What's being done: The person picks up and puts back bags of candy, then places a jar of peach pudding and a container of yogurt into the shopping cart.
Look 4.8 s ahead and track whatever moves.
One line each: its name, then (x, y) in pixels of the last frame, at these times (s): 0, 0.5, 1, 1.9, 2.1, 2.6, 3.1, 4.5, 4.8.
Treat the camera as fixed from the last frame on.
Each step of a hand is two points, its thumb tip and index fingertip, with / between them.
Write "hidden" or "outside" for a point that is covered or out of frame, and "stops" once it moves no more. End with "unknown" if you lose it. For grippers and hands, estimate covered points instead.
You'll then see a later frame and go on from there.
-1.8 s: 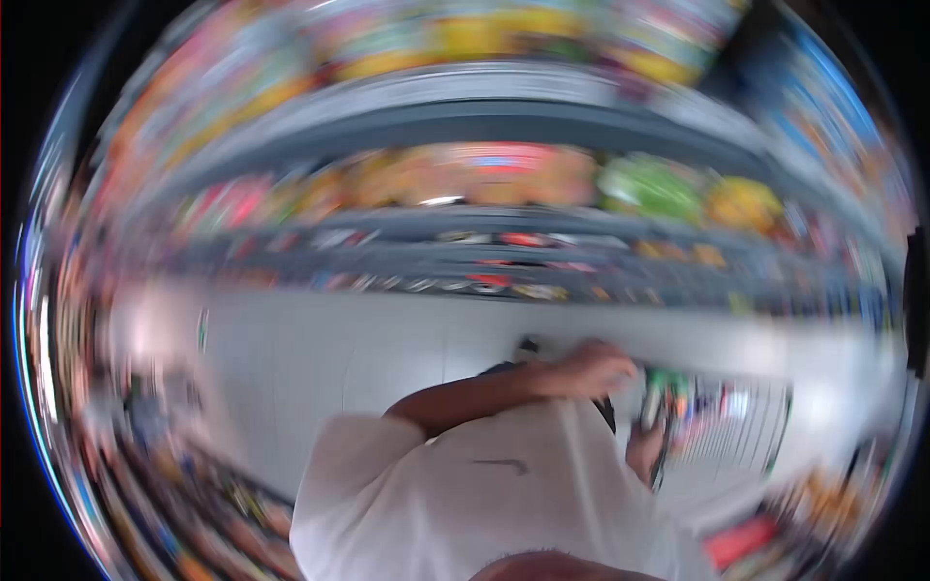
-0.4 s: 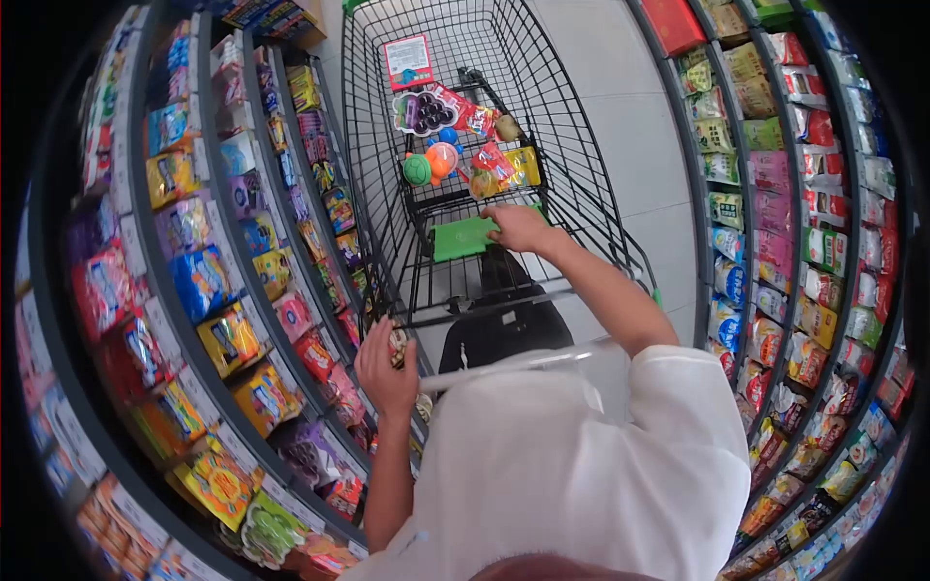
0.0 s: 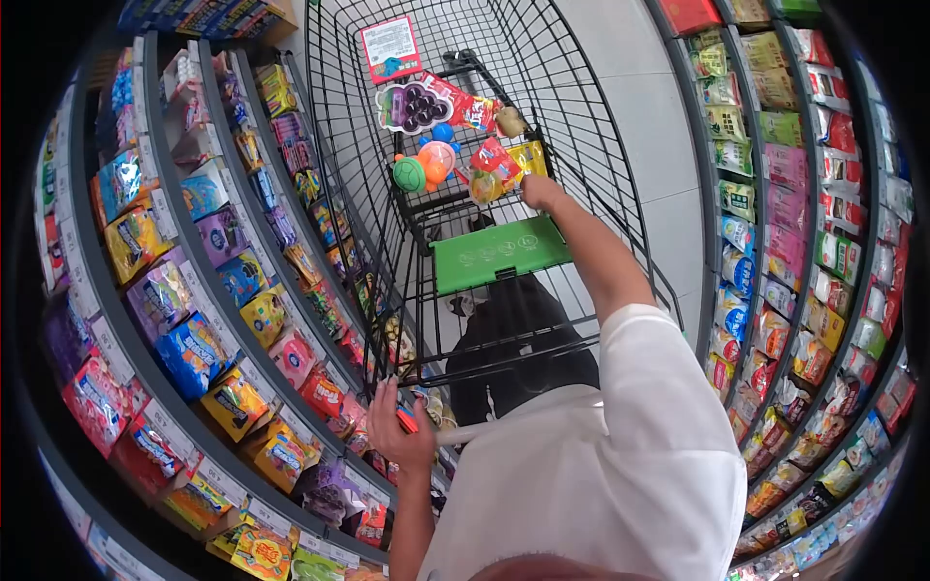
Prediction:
black wire shopping cart with green trim: (472, 167) (453, 164) (434, 158) (434, 155) (438, 154) (435, 151) (446, 121) stops
red Skittles candy bags: (462, 105) (462, 105) (462, 105) (428, 105) (441, 132) (448, 160) (369, 354) (456, 369) (423, 382)
left hand: (414, 403)/(394, 383) (397, 405)/(385, 390) (398, 402)/(389, 392) (400, 395)/(393, 384) (401, 390)/(395, 380) (396, 391)/(393, 384) (343, 436)/(362, 397) (427, 515)/(418, 481) (415, 507)/(396, 485)
right hand: (520, 197)/(525, 189) (491, 155)/(504, 146) (464, 132)/(469, 117) (429, 111)/(442, 102) (440, 129)/(453, 121) (446, 147)/(449, 130) (434, 412)/(400, 421) (460, 522)/(429, 520) (428, 516)/(398, 497)

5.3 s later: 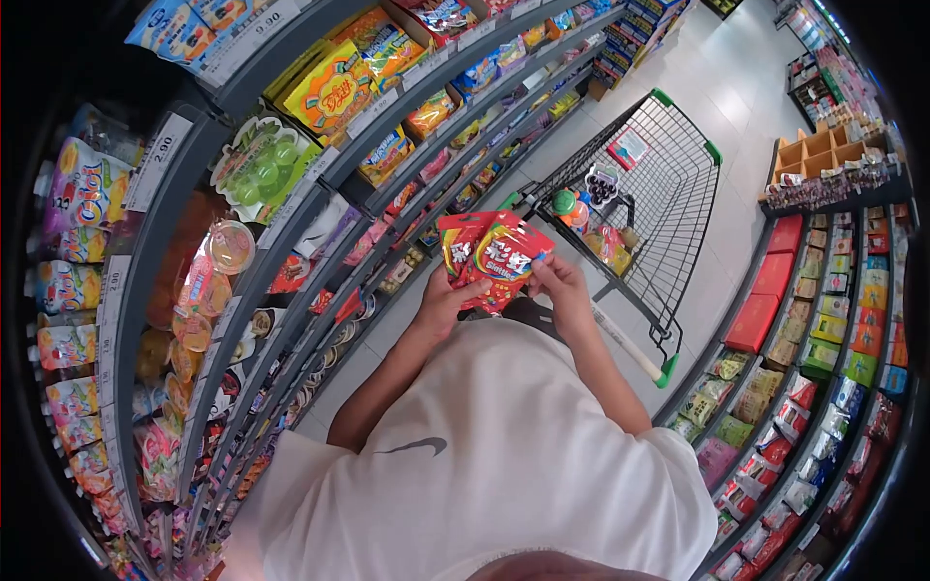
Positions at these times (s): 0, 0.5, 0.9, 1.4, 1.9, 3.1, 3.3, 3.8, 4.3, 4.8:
red Skittles candy bags: (494, 259) (487, 287) (490, 295) (496, 292) (522, 285) (558, 266) (556, 259) (555, 262) (451, 303) (395, 323)
left hand: (489, 281)/(485, 256) (482, 288)/(488, 278) (472, 288)/(485, 285) (485, 290)/(494, 282) (504, 282)/(515, 276) (565, 283)/(550, 262) (563, 273)/(548, 258) (560, 272)/(546, 256) (457, 315)/(447, 295) (394, 330)/(398, 315)
right hand: (536, 262)/(530, 271) (518, 275)/(515, 284) (519, 283)/(512, 292) (521, 276)/(519, 275) (542, 281)/(539, 289) (578, 263)/(570, 268) (576, 276)/(567, 269) (574, 285)/(567, 269) (554, 281)/(558, 264) (565, 298)/(579, 276)

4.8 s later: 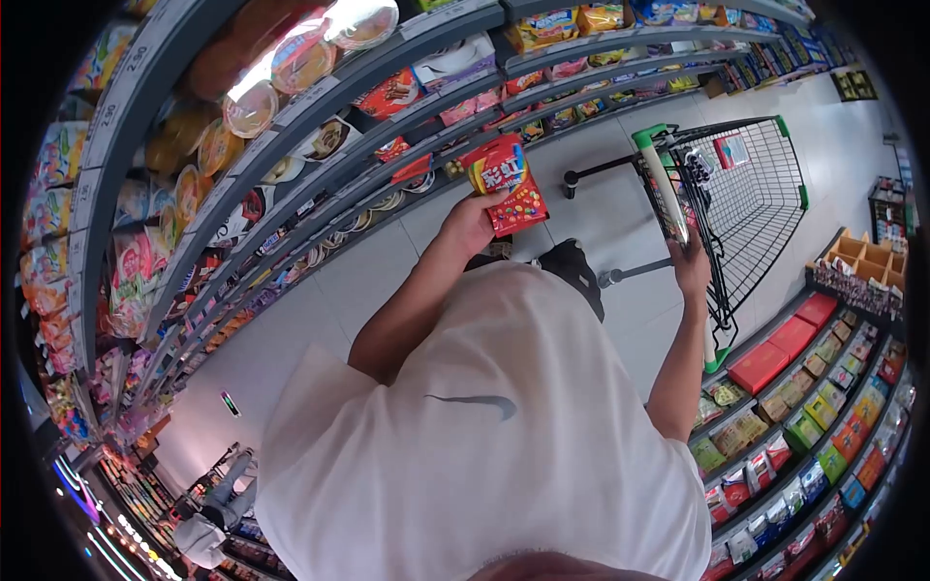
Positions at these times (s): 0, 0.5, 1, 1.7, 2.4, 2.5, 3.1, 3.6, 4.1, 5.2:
red Skittles candy bags: (506, 184) (438, 180) (424, 159) (414, 156) (417, 157) (417, 161) stops
left hand: (505, 190)/(509, 179) (444, 184)/(435, 179) (425, 166)/(413, 166) (418, 132)/(410, 132) (416, 132)/(398, 138) (415, 133)/(397, 139) (405, 131)/(392, 131) (406, 130)/(392, 131) (408, 133)/(395, 132) (425, 170)/(426, 171)

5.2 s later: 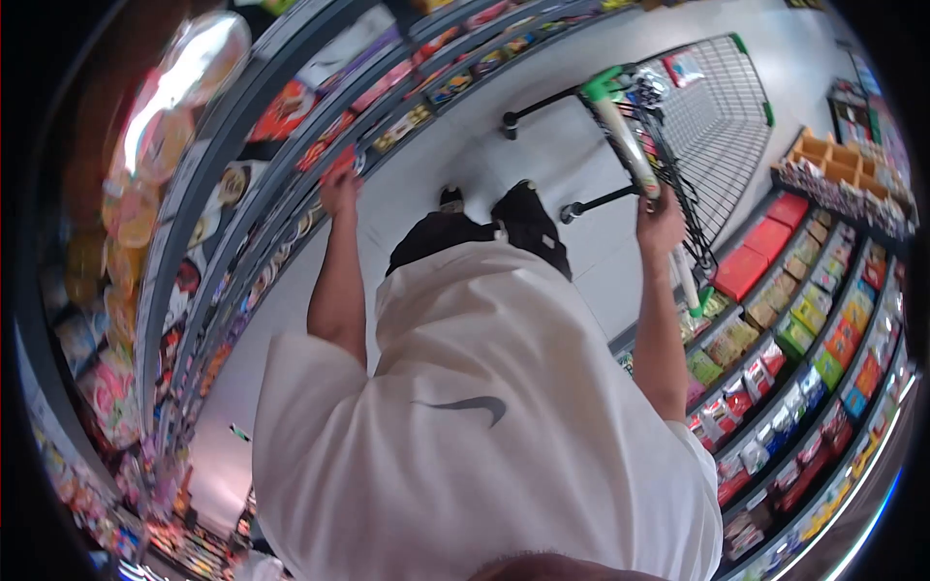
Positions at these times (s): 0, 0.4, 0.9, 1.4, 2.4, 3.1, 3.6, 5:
black wire shopping cart with green trim: (686, 142) (689, 137) (686, 145) (671, 143) (658, 142) (661, 136) (664, 139) (716, 129)
red Alpenliebe candy bag: hidden (649, 151) (649, 151) (649, 151) (635, 148) (642, 143) (635, 148) (777, 187)
yellow-green fruit jelly cup: hidden hidden (624, 148) (624, 148) (642, 141) (669, 125) stops
left hand: (349, 167)/(351, 167) (444, 148)/(443, 145) (598, 115)/(602, 107) (649, 115)/(646, 99) (625, 112)/(623, 109) (631, 110)/(627, 110) (635, 111)/(632, 108) (780, 171)/(794, 179)
right hand: (641, 194)/(655, 183) (639, 199)/(650, 192) (677, 219)/(676, 211) (673, 181)/(672, 180) (623, 141)/(628, 153) (645, 145)/(651, 152) (640, 151)/(636, 152) (802, 190)/(804, 185)

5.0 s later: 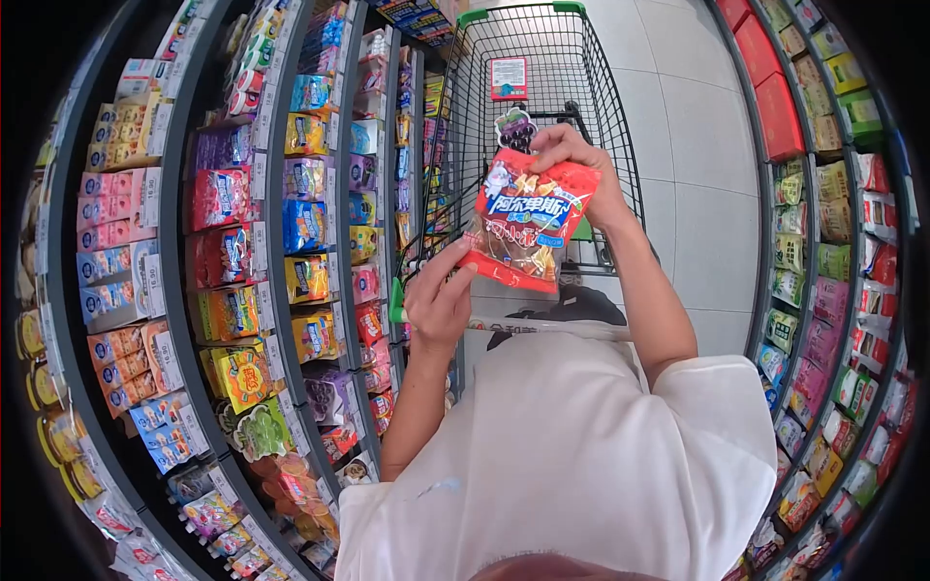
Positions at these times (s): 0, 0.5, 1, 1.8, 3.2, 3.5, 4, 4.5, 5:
red Alpenliebe candy bag: (529, 221) (534, 224) (464, 226) (468, 239) (475, 300) (475, 310) (486, 254) (463, 267) (457, 268)
left hand: (466, 266)/(469, 262) (498, 264)/(472, 239) (469, 262)/(453, 240) (441, 265)/(452, 246) (467, 287)/(465, 279) (462, 289)/(458, 273) (433, 291)/(436, 263) (415, 270)/(428, 264) (410, 274)/(422, 264)
right hand: (542, 176)/(533, 171) (550, 179)/(531, 181) (522, 227)/(498, 225) (522, 264)/(514, 268) (519, 308)/(509, 290) (523, 302)/(511, 298) (531, 276)/(513, 267) (523, 285)/(501, 274) (522, 279)/(525, 280)

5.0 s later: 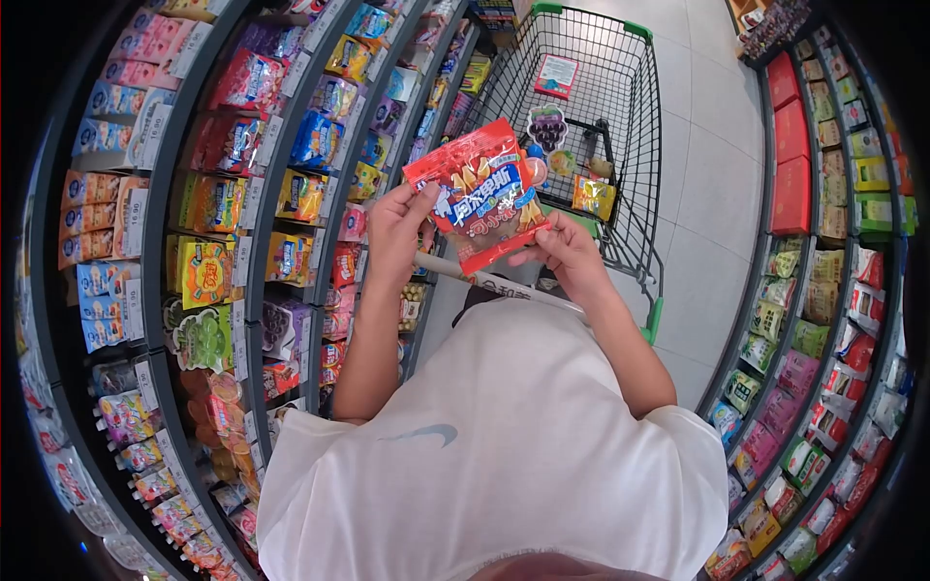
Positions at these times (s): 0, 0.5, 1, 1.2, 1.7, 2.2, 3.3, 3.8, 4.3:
black wire shopping cart with green trim: (567, 148) (567, 148) (567, 148) (567, 148) (567, 148) (567, 148) (569, 155) (572, 132) (570, 126)
red Alpenliebe candy bag: (481, 196) (419, 179) (225, 173) (208, 159) (218, 145) (229, 137) stops
left hand: (433, 185)/(446, 183) (384, 189)/(396, 193) (207, 194)/(222, 194) (190, 176)/(202, 176) (197, 159)/(198, 157) (214, 155)/(210, 157) (482, 223)/(481, 211) (473, 226)/(471, 215) (465, 208)/(460, 191)
right hand: (541, 229)/(541, 233) (533, 230)/(525, 225) (560, 229)/(555, 232) (556, 232)/(552, 233) (563, 244)/(559, 240) (561, 246)/(558, 242) (563, 251)/(564, 244) (591, 222)/(595, 217) (590, 222)/(594, 212)

